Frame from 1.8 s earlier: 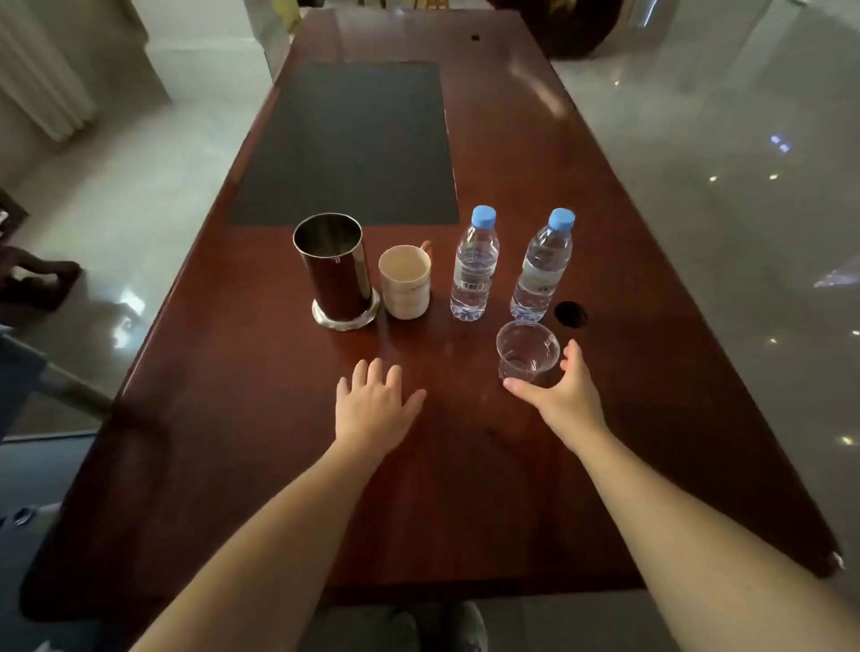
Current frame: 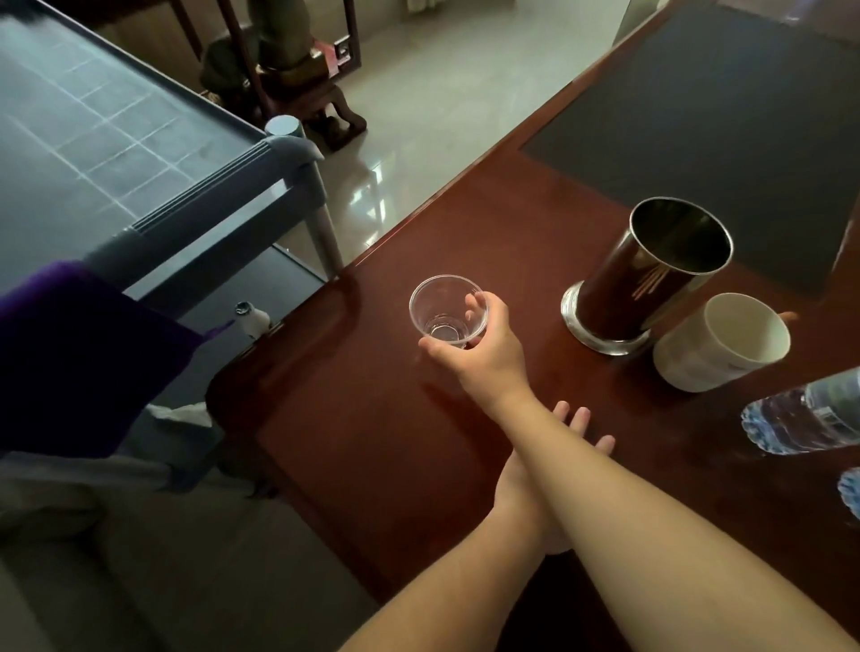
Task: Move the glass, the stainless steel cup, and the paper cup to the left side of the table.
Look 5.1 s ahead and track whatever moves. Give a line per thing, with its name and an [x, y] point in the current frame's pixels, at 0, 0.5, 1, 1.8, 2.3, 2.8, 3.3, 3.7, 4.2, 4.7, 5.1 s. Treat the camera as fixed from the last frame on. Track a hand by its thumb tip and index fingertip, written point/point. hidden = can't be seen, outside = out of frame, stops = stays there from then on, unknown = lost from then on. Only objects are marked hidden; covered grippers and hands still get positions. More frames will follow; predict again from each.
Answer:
stainless steel cup: [648, 276] [648, 276] [648, 276] [649, 277] [649, 274] [599, 202] [346, 189] [281, 285] [284, 321] [281, 322] [273, 329]
cream cup with brown handle: [722, 343] [722, 343] [725, 343] [731, 342] [719, 339] [687, 270] [477, 199] [369, 232] [360, 270] [357, 279] [355, 277]
right hand: [422, 342]/[468, 294] [461, 348]/[511, 295] [719, 323]/[766, 282] [712, 334]/[837, 340] [688, 306]/[766, 335] [654, 246]/[727, 254] [431, 192]/[497, 167] [313, 231]/[388, 202] [311, 272]/[383, 235] [314, 290]/[386, 247] [341, 240]/[377, 229]

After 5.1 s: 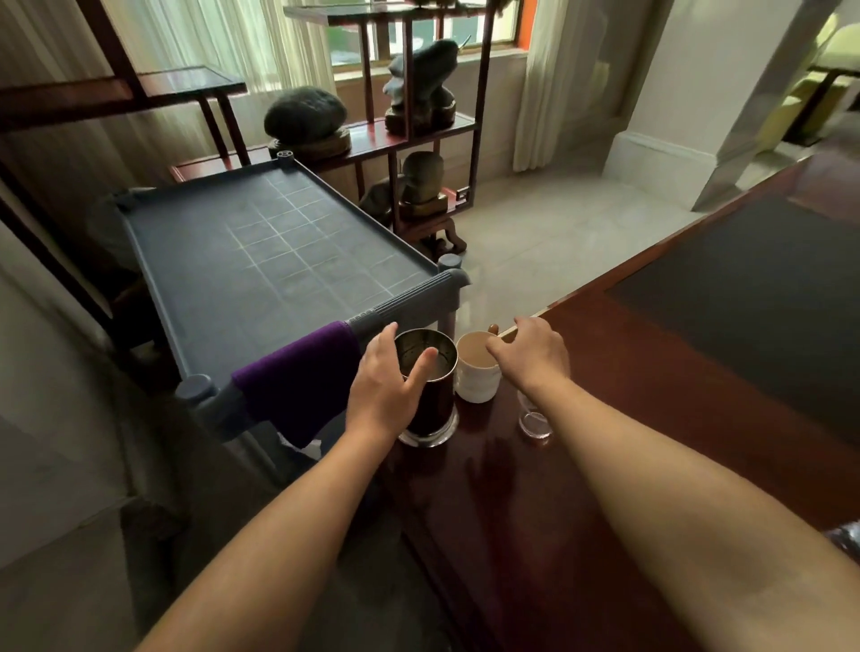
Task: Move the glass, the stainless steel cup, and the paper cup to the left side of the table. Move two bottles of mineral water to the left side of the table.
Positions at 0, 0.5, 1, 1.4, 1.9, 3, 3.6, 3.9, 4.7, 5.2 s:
water bottle with blue cap: outside outside outside outside outside [667, 338] [560, 323] [562, 319] [555, 323] [555, 323]
water bottle with blue cap: [845, 539] [845, 539] [845, 539] [845, 539] outside [758, 385] [620, 310] [598, 304] stops
left hand: [434, 349]/[392, 322] [664, 376]/[630, 328] outside outside outside [705, 334]/[675, 303] [586, 318]/[558, 295] [585, 320]/[558, 293] [596, 279]/[558, 256] [557, 299]/[521, 267]
right hand: [492, 337]/[511, 334] [698, 403]/[726, 376] outside outside outside [751, 346]/[784, 352] [604, 283]/[629, 284] [579, 280]/[604, 279] [618, 288]/[650, 278] [605, 297]/[620, 277]

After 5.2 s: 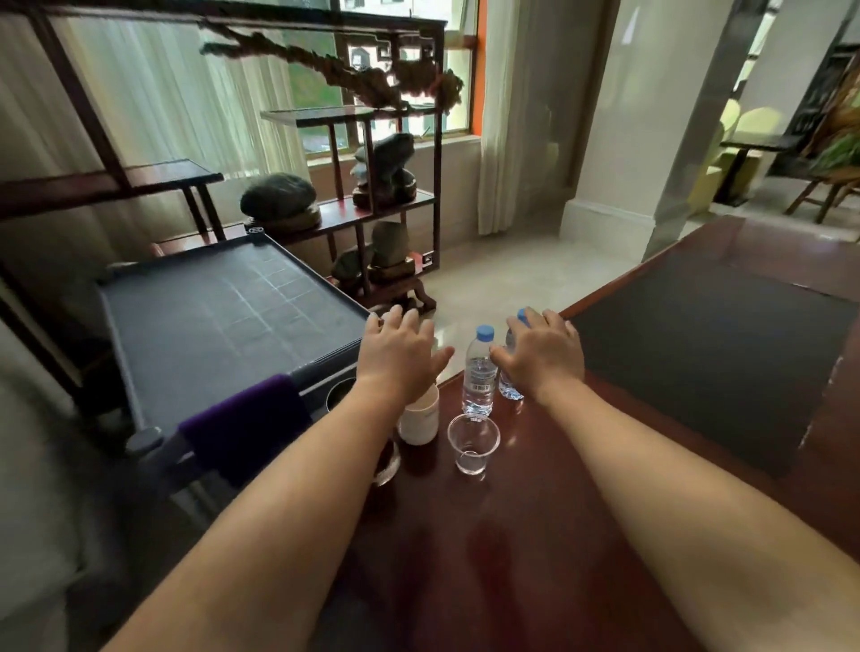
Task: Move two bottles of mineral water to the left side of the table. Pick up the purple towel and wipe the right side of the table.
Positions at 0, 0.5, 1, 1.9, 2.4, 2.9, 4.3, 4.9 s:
purple towel: [245, 428] [245, 428] [249, 430] [228, 418] [231, 387] [346, 359] outside outside
left hand: [450, 345]/[426, 320] [269, 366]/[244, 364] [172, 420]/[152, 433] [166, 418]/[168, 402] [165, 371]/[173, 354] [300, 308]/[302, 310] [688, 627]/outside [597, 611]/[592, 594]
right hand: [494, 341]/[511, 325] [356, 336]/[374, 328] [257, 378]/[273, 384] [249, 377]/[249, 372] [270, 343]/[250, 330] [384, 317]/[378, 310] outside outside

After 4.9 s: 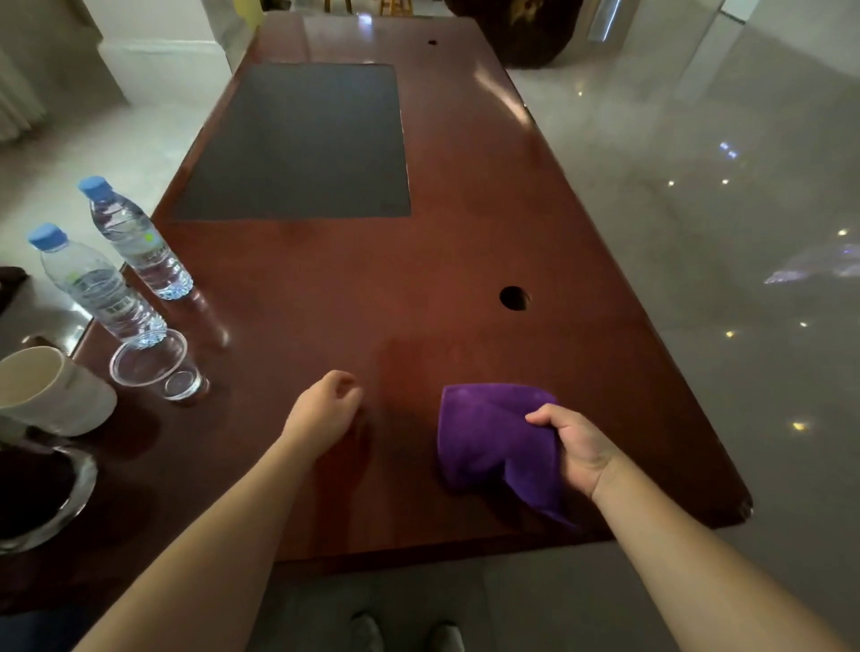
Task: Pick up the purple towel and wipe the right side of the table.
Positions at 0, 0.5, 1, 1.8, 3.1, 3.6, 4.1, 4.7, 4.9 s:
purple towel: [499, 438] [578, 349] [537, 401] [416, 385] [492, 356] [444, 316] [409, 290] [438, 326] [350, 334]
left hand: [356, 387]/[349, 380] [375, 415]/[339, 385] stops
right hand: [523, 424]/[504, 411] [561, 378]/[574, 361] [495, 413]/[534, 379] [391, 401]/[387, 370] [465, 363]/[473, 340] [437, 305]/[448, 294] [384, 290]/[389, 275] [408, 331]/[417, 310] [315, 337]/[321, 313]

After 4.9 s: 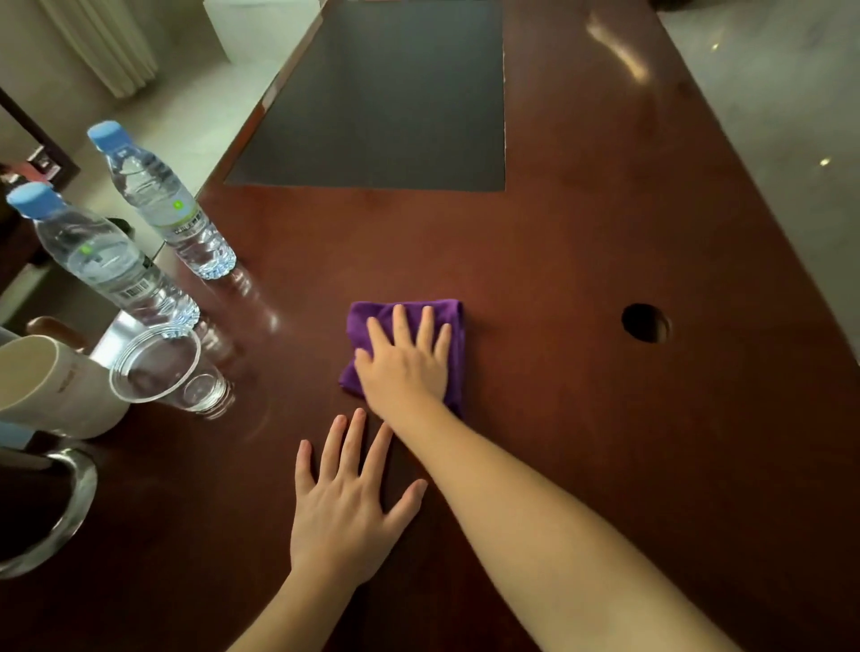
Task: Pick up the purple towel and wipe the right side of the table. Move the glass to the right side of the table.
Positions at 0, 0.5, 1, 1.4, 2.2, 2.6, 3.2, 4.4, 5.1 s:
clear plastic cup: [169, 371] [169, 371] [169, 371] [169, 371] [169, 371] [169, 371] [181, 361] [605, 371] [609, 389]
purple towel: [406, 352] [511, 288] [582, 359] [574, 497] [564, 522] stops
left hand: [419, 478]/[386, 427] [419, 485]/[386, 434] [419, 479]/[385, 417] [419, 478]/[385, 416] [416, 477]/[383, 417] [413, 483]/[382, 416] [415, 481]/[381, 418] [417, 476]/[382, 417] [430, 433]/[393, 389]
right hand: [361, 348]/[374, 314] [473, 280]/[489, 260] [538, 349]/[553, 321] [525, 501]/[536, 455] [325, 422]/[351, 360] [176, 433]/[215, 335] [167, 403]/[200, 335] [572, 388]/[621, 339] [650, 393]/[674, 337]

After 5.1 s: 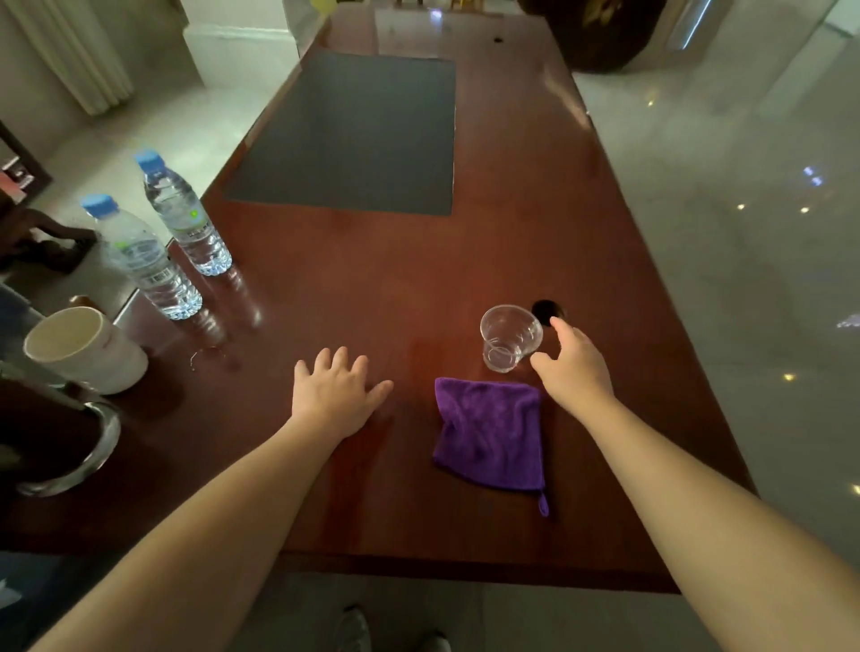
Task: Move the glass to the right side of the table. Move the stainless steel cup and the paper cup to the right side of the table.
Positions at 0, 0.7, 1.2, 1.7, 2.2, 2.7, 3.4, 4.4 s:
stainless steel cup: [48, 433] [48, 433] [48, 433] [46, 408] [66, 417] [71, 414] [184, 330] [440, 247]
cream cup with brown handle: [86, 350] [86, 350] [86, 350] [86, 350] [91, 349] [87, 350] [254, 283] [517, 246]
left hand: [388, 379]/[361, 355] [340, 279]/[300, 268] [94, 369]/[56, 352] outside [45, 428]/outside [40, 416]/outside [180, 351]/[93, 315] [463, 249]/[425, 202]
right hand: [537, 351]/[554, 315] [447, 276]/[472, 236] [244, 321]/[271, 272] [93, 377]/[142, 307] [57, 382]/[127, 302] [31, 383]/[83, 324] [216, 313]/[258, 251] [489, 250]/[535, 222]

